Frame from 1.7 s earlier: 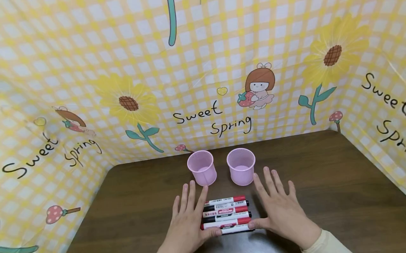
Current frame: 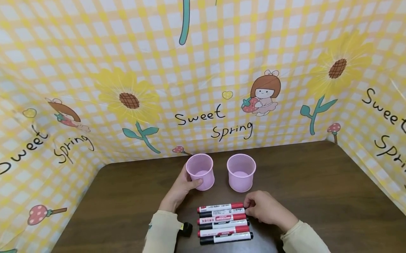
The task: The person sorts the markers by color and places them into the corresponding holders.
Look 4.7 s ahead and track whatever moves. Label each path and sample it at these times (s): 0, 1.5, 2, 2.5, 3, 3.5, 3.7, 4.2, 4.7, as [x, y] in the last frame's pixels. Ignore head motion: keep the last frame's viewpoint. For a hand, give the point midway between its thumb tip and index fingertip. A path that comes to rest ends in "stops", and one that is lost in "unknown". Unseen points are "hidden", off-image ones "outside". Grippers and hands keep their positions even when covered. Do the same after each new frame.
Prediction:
black-capped whiteboard marker: [223, 212] [229, 209] [238, 202] [247, 201] [249, 199] [249, 199] [248, 199] [248, 195] [221, 160]
right hand: [239, 210] [243, 203] [243, 192] [245, 189] [242, 187] [240, 189] [238, 190] [238, 187] [215, 151]

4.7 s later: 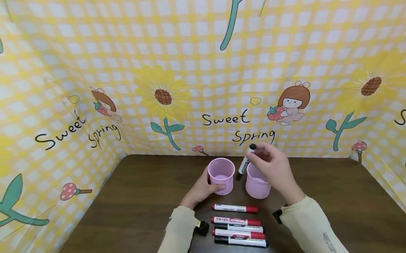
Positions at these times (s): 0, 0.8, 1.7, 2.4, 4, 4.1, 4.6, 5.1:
black-capped whiteboard marker: [245, 162] [217, 166] [215, 166] stops
right hand: [240, 153] [209, 158] [206, 159] [207, 159] [255, 226] [255, 226] stops

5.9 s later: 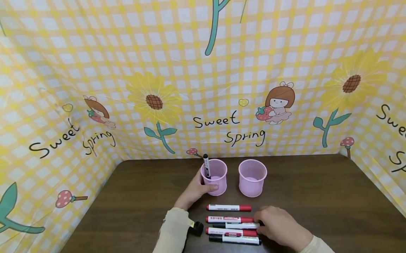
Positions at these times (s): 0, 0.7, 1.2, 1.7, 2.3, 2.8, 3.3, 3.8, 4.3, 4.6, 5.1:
black-capped whiteboard marker: [236, 226] [243, 219] [252, 193] [230, 162] [217, 165] stops
right hand: [250, 227] [250, 212] [248, 181] [224, 151] [208, 156] [206, 159] [207, 158] [206, 158] [210, 153] [217, 164] [239, 218]

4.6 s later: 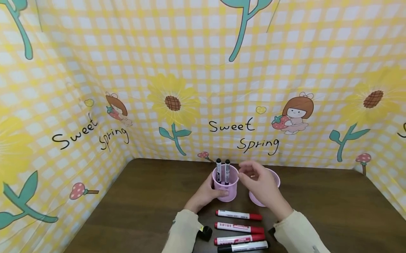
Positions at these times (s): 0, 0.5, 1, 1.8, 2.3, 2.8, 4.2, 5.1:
black-capped whiteboard marker: [242, 247] [242, 247] [243, 247] [246, 247] [263, 241] [267, 209] [238, 157] [233, 168]
right hand: [231, 169] [251, 226] [258, 246] [264, 250] [265, 236] [264, 196] [235, 146] [225, 157]

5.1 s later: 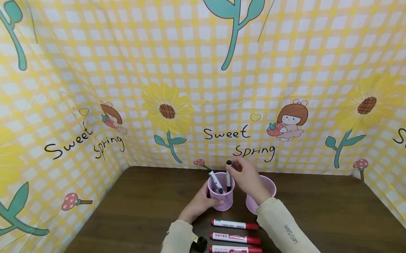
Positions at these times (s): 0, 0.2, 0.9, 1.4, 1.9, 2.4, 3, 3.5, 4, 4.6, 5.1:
red-capped whiteboard marker: [235, 224] [235, 224] [235, 224] [235, 224] [235, 224] [235, 224] [235, 224] [235, 224] [233, 219] [237, 213] [258, 188]
left hand: [215, 187] [214, 186] [214, 186] [214, 186] [214, 185] [200, 193] [211, 218] [212, 220] [210, 213] [223, 199] [252, 173]
right hand: [221, 165] [220, 168] [221, 171] [233, 166] [260, 174] [256, 185] [250, 188] stops

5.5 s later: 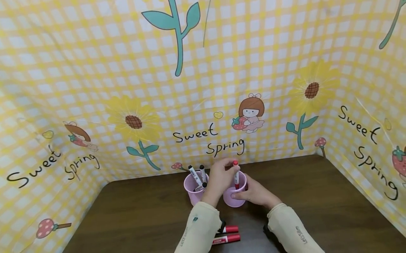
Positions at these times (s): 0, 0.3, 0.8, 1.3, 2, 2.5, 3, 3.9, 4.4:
red-capped whiteboard marker: [228, 230] [228, 230] [228, 230] [228, 230] [228, 230] [210, 234] [208, 226] [211, 214] [217, 209]
left hand: [231, 163] [234, 168] [235, 165] [230, 166] [195, 219] [194, 230] [196, 224] [197, 208] [211, 190]

